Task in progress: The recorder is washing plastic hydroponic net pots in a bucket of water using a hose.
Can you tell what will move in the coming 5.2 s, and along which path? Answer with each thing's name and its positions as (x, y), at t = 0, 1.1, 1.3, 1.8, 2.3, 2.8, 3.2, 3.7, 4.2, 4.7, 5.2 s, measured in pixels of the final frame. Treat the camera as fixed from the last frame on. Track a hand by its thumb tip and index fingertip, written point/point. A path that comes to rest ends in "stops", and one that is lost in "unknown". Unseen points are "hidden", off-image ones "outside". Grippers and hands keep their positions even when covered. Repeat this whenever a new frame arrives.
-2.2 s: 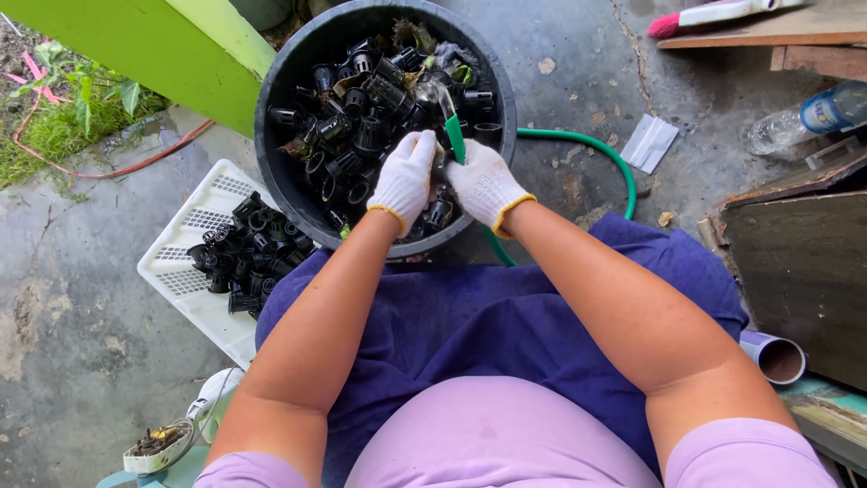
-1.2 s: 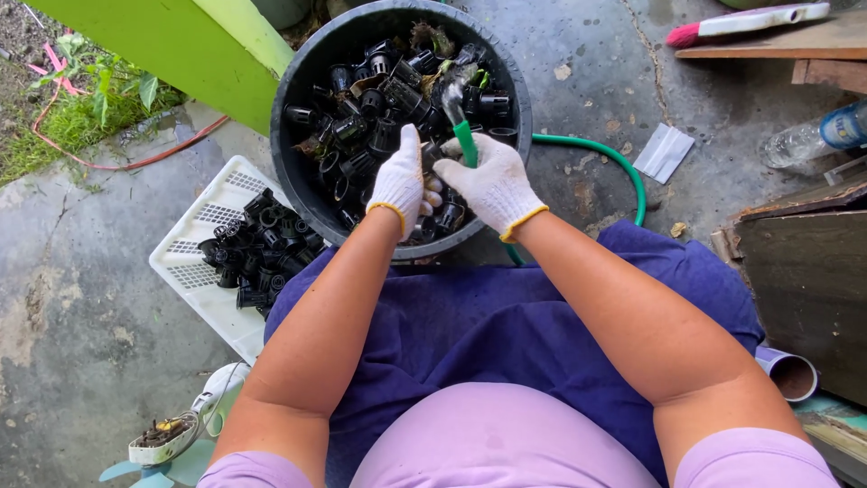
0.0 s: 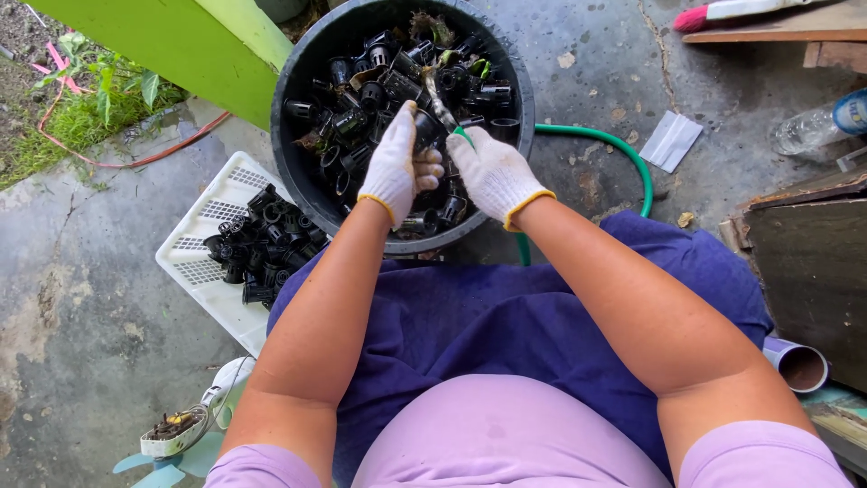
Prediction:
green garden hose: (462, 134) (449, 158) (451, 156) (468, 151) (487, 132) (492, 128) (493, 131) (493, 133) (494, 137) (502, 134) (496, 139)
black plastic net pot: (424, 131) (416, 131) (420, 132) (437, 148) (461, 154) (457, 150) (455, 156) (457, 155) (465, 143) (462, 140) (281, 168)
left hand: (410, 113)/(421, 109) (401, 118)/(407, 100) (405, 121)/(407, 107) (431, 141)/(432, 120) (465, 153)/(462, 134) (436, 140)/(447, 124) (435, 153)/(446, 133) (465, 167)/(456, 134) (460, 145)/(457, 129) (459, 149)/(449, 151) (311, 161)/(298, 148)
right hand: (455, 143)/(459, 142) (443, 176)/(446, 171) (444, 171)/(452, 171) (450, 159)/(464, 157) (465, 139)/(473, 153) (470, 133)/(480, 147) (469, 139)/(479, 149) (469, 140)/(474, 147) (468, 149)/(477, 163) (475, 141)/(482, 147) (472, 153)/(473, 149)

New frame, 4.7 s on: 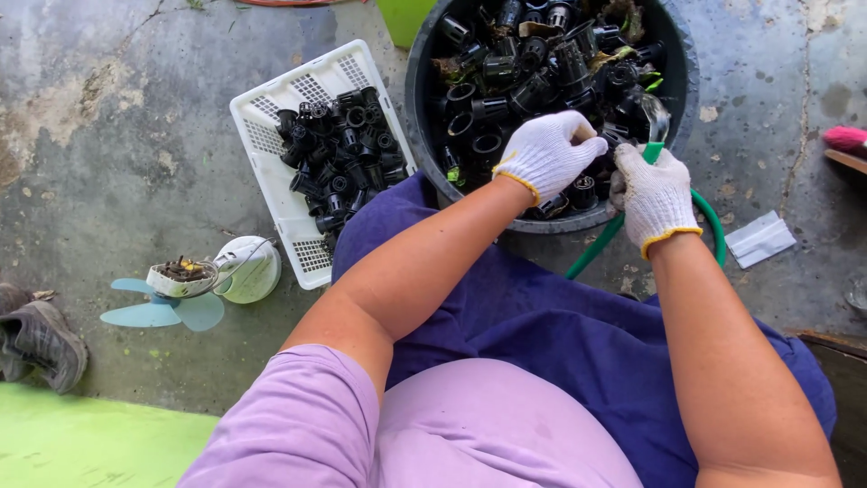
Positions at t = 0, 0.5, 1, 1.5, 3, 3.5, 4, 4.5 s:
green garden hose: (653, 153) (643, 156) (638, 155) (627, 163) (602, 147) (617, 142) (586, 155) (592, 150)
black plastic net pot: (610, 140) (431, 80) (384, 93) hidden hidden hidden hidden hidden
black plastic net pot: hidden hidden hidden hidden (578, 143) (582, 146) (562, 152) (570, 153)
left hand: (606, 147)/(589, 144) (468, 88)/(452, 68) (400, 97)/(379, 80) (573, 183)/(579, 182) (579, 136)/(579, 120) (576, 136)/(578, 120) (577, 133)/(574, 131) (584, 138)/(585, 134)
right hand: (621, 147)/(623, 156) (613, 158)/(611, 153) (610, 161)/(608, 157) (604, 184)/(607, 186) (585, 146)/(582, 156) (599, 141)/(596, 156) (571, 158)/(571, 166) (576, 150)/(575, 158)

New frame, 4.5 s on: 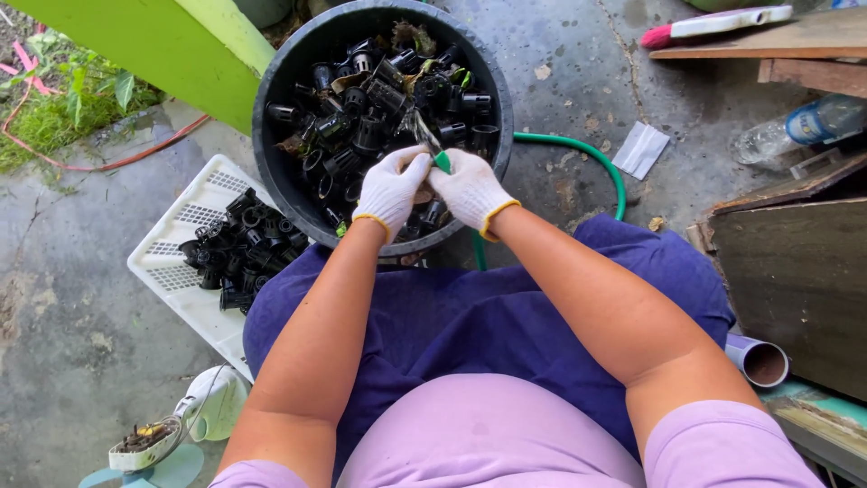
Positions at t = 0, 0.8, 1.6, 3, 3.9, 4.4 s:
green garden hose: (442, 161) (450, 147) (464, 147) (473, 141) (452, 163) (462, 148)
left hand: (426, 157)/(430, 151) (427, 165)/(419, 136) (435, 166)/(431, 145) (424, 162)/(430, 141) (416, 150)/(422, 159) (415, 153)/(430, 145)
right hand: (428, 168)/(434, 173) (432, 157)/(440, 166) (440, 148)/(445, 164) (448, 142)/(457, 159) (430, 171)/(432, 175) (438, 152)/(445, 166)

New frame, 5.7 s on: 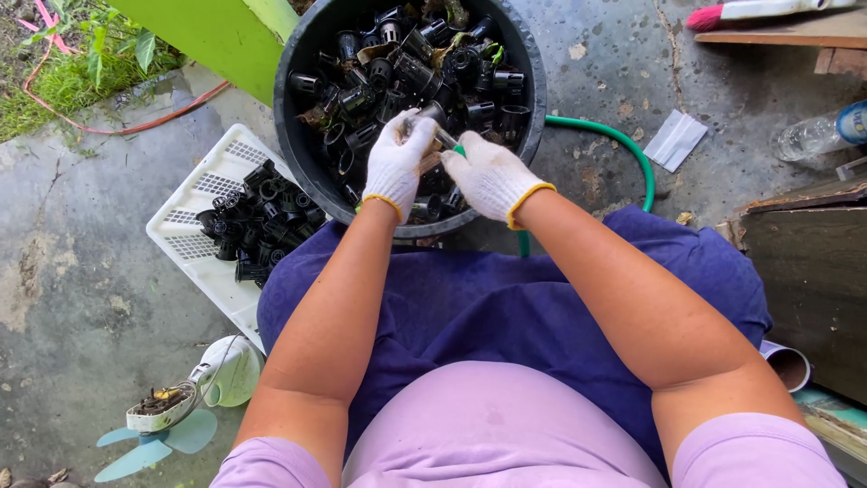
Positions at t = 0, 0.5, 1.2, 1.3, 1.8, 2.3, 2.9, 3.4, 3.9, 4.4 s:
green garden hose: (459, 150) (457, 151) (462, 150) (463, 149) (458, 152) (473, 140) (495, 127) (498, 140) (505, 144) (480, 145)
black plastic net pot: (427, 121) (425, 121) (432, 125) (433, 126) (427, 127) (419, 116) (223, 177) hidden hidden hidden
black plastic net pot: hidden hidden hidden hidden (418, 207) (418, 207) (418, 207) (418, 207) (436, 172) (452, 140)
left hand: (427, 122)/(418, 110) (432, 132)/(419, 103) (445, 135)/(422, 112) (443, 129)/(422, 115) (431, 136)/(421, 112) (429, 125)/(406, 101) (224, 176)/(214, 173) (329, 152)/(310, 121) (443, 160)/(437, 153) (434, 153)/(435, 109)
right hand: (448, 160)/(464, 159) (447, 170)/(454, 166) (454, 161)/(469, 162) (453, 162)/(466, 161) (448, 168)/(460, 166) (460, 146)/(480, 152) (482, 130)/(500, 140) (501, 157)/(501, 156) (513, 163)/(513, 163) (484, 162)/(484, 160)

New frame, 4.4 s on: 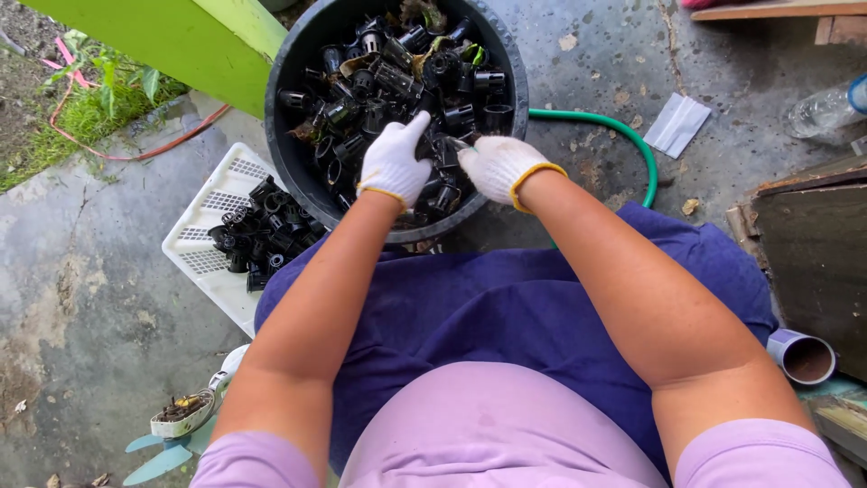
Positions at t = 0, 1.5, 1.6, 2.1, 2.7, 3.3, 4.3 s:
green garden hose: (473, 150) (448, 156) (446, 155) (441, 145) (447, 151) stops
black plastic net pot: (440, 149) (426, 158) (424, 155) (421, 154) (425, 153) stops
left hand: (426, 161)/(424, 119) (415, 132)/(434, 153) (414, 133)/(433, 154) (410, 125)/(426, 143) (412, 132)/(423, 142) (423, 140)/(431, 148) (433, 147)/(442, 146)
right hand: (478, 168)/(478, 165) (431, 165)/(448, 165) (428, 166)/(447, 163) (426, 162)/(436, 142) (429, 172)/(437, 143) (432, 172)/(438, 144) (437, 170)/(434, 142)

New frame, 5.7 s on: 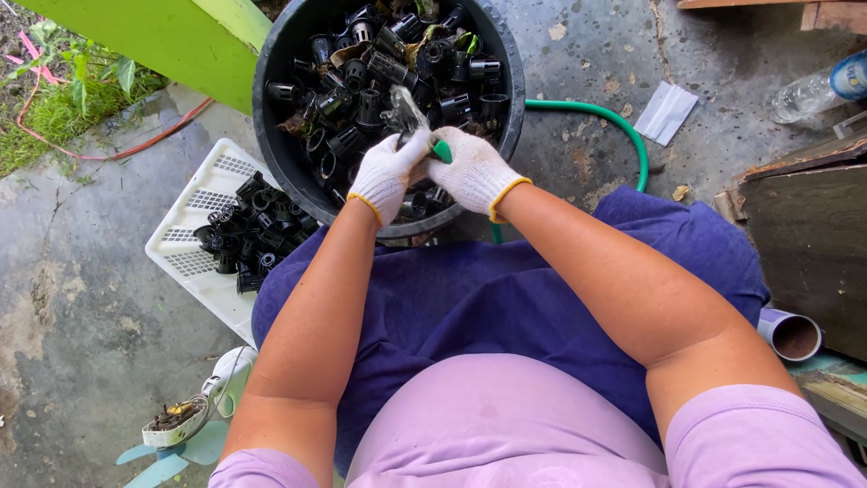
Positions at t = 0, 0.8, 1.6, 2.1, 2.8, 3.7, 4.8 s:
black plastic net pot: (415, 144) (424, 159) (427, 148) (425, 151) (431, 149) (411, 136) (405, 138)
left hand: (424, 133)/(430, 140) (417, 127)/(439, 145) (411, 126)/(433, 149) (407, 130)/(425, 150) (419, 134)/(426, 147) (410, 135)/(402, 133) (426, 152)/(398, 89)
right hand: (425, 162)/(428, 144) (432, 175)/(425, 139) (431, 165)/(434, 134) (436, 169)/(434, 133) (441, 162)/(435, 125) (441, 159)/(451, 146) (440, 177)/(447, 171)

